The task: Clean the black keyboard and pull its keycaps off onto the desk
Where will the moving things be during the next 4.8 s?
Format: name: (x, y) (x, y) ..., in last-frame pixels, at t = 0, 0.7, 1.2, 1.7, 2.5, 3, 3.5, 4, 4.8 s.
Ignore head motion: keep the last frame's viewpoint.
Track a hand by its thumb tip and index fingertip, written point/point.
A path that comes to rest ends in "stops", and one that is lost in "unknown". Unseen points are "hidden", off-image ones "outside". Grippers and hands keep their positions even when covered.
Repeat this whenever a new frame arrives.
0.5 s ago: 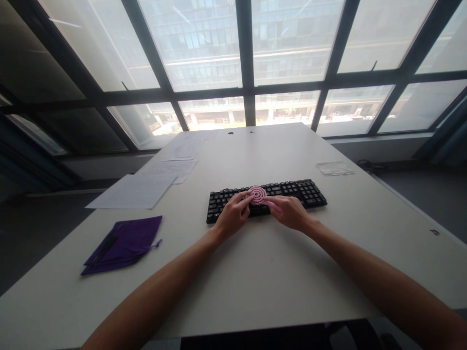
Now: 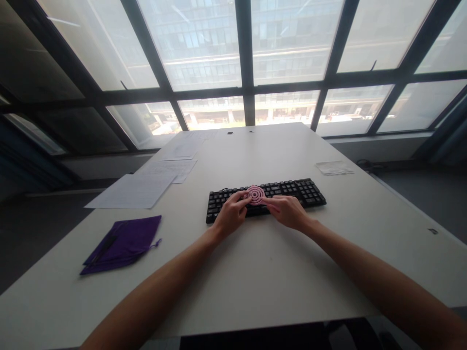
pink round-headed cleaning tool with spiral pattern: (258, 195) (258, 196) (259, 196) (260, 195) (260, 194) (261, 195) (265, 189) (272, 187) (273, 184)
left hand: (243, 206)/(255, 198) (245, 206)/(257, 195) (247, 206)/(257, 195) (246, 206)/(258, 193) (250, 206)/(258, 192) (251, 207)/(258, 192) (257, 209)/(263, 193) (269, 199)/(275, 187) (269, 202)/(276, 189)
right hand: (269, 206)/(260, 199) (268, 206)/(261, 199) (267, 207)/(260, 201) (268, 207)/(261, 198) (268, 206)/(261, 197) (267, 206)/(262, 198) (272, 201)/(266, 191) (275, 198)/(271, 190) (277, 197)/(273, 190)

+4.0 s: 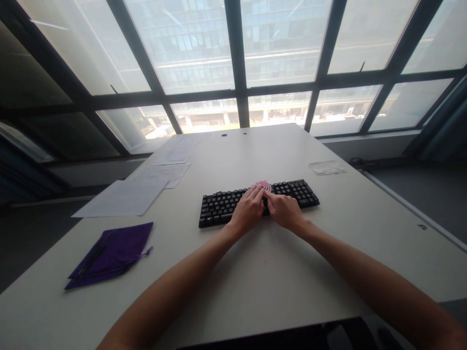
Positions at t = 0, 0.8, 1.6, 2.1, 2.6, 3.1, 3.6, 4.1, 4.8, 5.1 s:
pink round-headed cleaning tool with spiral pattern: (265, 189) (266, 186) (270, 188) (268, 190) (270, 197) (274, 197) (273, 197) (273, 198) (274, 199) (272, 196)
right hand: (269, 200)/(264, 192) (270, 199)/(267, 192) (274, 201)/(270, 185) (271, 203)/(268, 192) (281, 198)/(273, 193) (281, 194)/(278, 194) (280, 195)/(277, 196) (279, 196)/(279, 197) (280, 198)/(281, 200) (279, 195)/(277, 196)

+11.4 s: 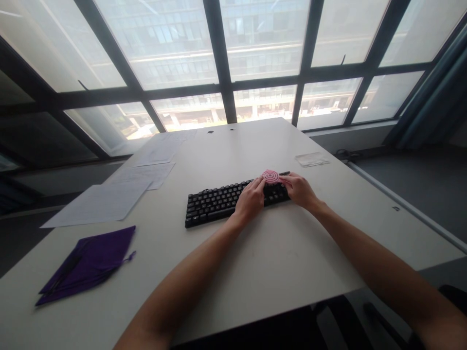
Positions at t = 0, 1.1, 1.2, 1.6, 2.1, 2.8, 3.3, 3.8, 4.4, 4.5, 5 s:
pink round-headed cleaning tool with spiral pattern: (272, 177) (272, 178) (274, 182) (278, 186) (279, 186) (288, 178) (289, 176) (289, 174) (292, 177) stops
left hand: (262, 191)/(269, 178) (261, 191)/(270, 178) (261, 192)/(272, 180) (263, 195)/(277, 188) (262, 196)/(276, 186) (268, 197)/(276, 187) (276, 193)/(285, 181) (275, 189)/(286, 174) (280, 188)/(286, 176) stops
right hand: (282, 181)/(276, 178) (283, 182)/(278, 180) (285, 183)/(280, 182) (285, 186)/(282, 184) (287, 186)/(285, 185) (297, 179)/(296, 177) (298, 178)/(296, 176) (298, 176)/(297, 175) (301, 177)/(299, 177) stops

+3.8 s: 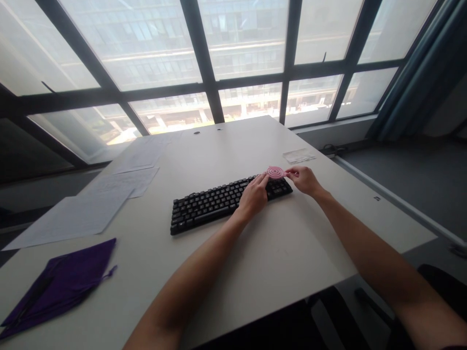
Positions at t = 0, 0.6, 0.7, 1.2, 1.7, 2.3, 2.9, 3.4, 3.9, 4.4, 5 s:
pink round-headed cleaning tool with spiral pattern: (277, 172) (279, 175) (278, 177) (278, 178) (279, 181) (282, 180) (277, 181) (276, 176) (278, 174) (282, 179) (280, 178)
left hand: (263, 188)/(273, 173) (268, 188)/(273, 175) (269, 188)/(273, 175) (269, 188)/(274, 174) (270, 187)/(274, 176) (270, 186)/(273, 176) (264, 187)/(271, 175) (262, 188)/(272, 174) (266, 190)/(275, 176) (275, 196)/(283, 181) (273, 196)/(279, 180)

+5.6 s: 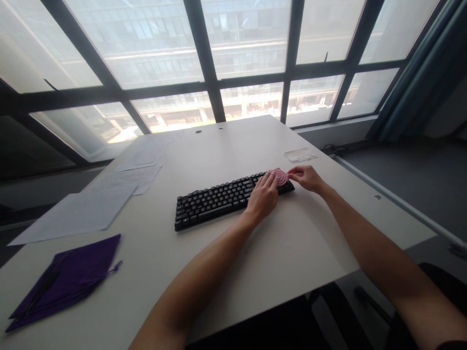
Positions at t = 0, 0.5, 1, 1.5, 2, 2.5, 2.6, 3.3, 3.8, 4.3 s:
pink round-headed cleaning tool with spiral pattern: (281, 177) (283, 170) (280, 173) (280, 172) (280, 175) (281, 179) (283, 179) (276, 172) (260, 171) (261, 171)
left hand: (276, 192)/(281, 177) (276, 191)/(279, 177) (276, 191)/(279, 176) (276, 192)/(278, 177) (276, 192)/(278, 176) (276, 192)/(278, 176) (277, 193)/(280, 177) (276, 192)/(278, 176) (276, 190)/(277, 174) (273, 188)/(268, 173)
right hand: (287, 175)/(287, 175) (289, 171)/(291, 172) (289, 172)/(289, 174) (288, 172)/(289, 174) (288, 174)/(288, 175) (289, 177)/(289, 177) (291, 176)/(290, 177) (286, 171)/(287, 174) (277, 174)/(272, 173) (273, 177)/(268, 174)

